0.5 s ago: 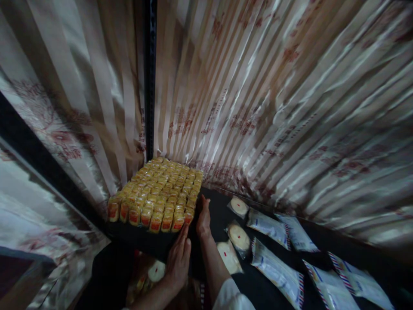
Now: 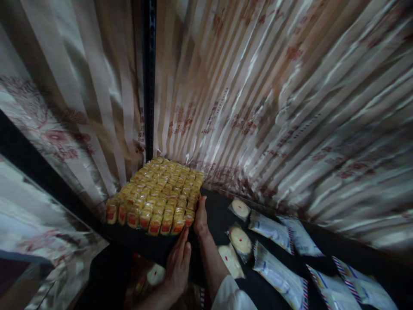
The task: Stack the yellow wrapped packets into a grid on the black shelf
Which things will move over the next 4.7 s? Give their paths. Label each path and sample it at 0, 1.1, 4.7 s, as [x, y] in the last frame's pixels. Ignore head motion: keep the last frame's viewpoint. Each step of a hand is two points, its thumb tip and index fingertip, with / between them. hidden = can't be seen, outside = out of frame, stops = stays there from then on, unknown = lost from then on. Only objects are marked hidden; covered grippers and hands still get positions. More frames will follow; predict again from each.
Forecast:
left hand: [188, 244]/[187, 231] [187, 245]/[186, 230] outside/[175, 300]

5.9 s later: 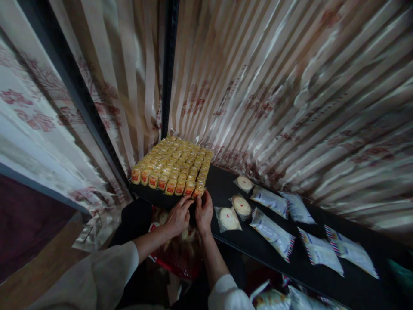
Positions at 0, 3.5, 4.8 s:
yellow wrapped packet: hidden [176, 238] [189, 202]
left hand: [186, 213]/[195, 202] [169, 236]/[170, 231] [179, 216]/[180, 206]
right hand: [200, 197]/[204, 191] [184, 238]/[183, 237] [188, 209]/[192, 200]

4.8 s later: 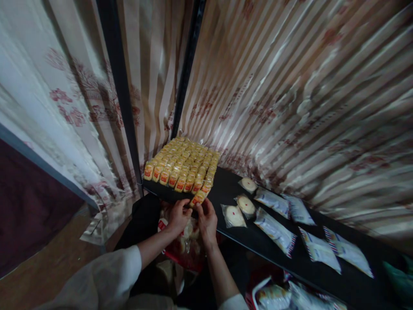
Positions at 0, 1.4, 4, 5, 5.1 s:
yellow wrapped packet: [199, 198] [189, 186] stops
yellow wrapped packet: hidden hidden [184, 231] [198, 193] [198, 192]
left hand: [189, 211]/[190, 202] [182, 205]/[189, 196] [178, 232]/[178, 227] [186, 203]/[192, 197] [186, 202]/[192, 196]
right hand: [199, 204]/[201, 197] [193, 198]/[190, 193] unknown

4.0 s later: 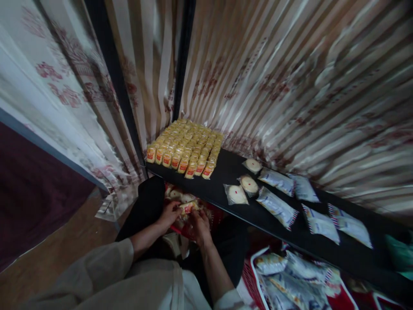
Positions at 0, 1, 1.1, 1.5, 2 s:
yellow wrapped packet: [188, 208] [201, 173] stops
left hand: [182, 209]/[182, 205] [190, 183]/[195, 177] [189, 182]/[195, 177] stops

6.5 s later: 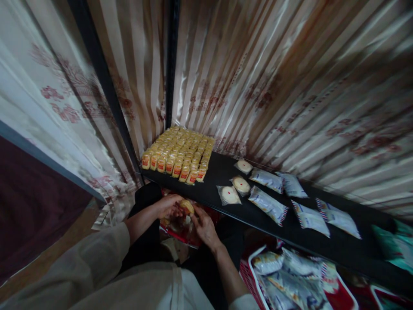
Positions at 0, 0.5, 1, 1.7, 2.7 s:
yellow wrapped packet: [187, 206] [193, 203] [204, 186] [203, 176] [201, 174]
left hand: [183, 199]/[186, 204] [190, 198]/[191, 200] [198, 193]/[197, 192] [194, 190]/[197, 186] [196, 189]/[205, 184]
right hand: [192, 214]/[189, 206] [201, 202]/[202, 199] [205, 187]/[208, 181] [204, 180]/[208, 173] [201, 185]/[203, 175]

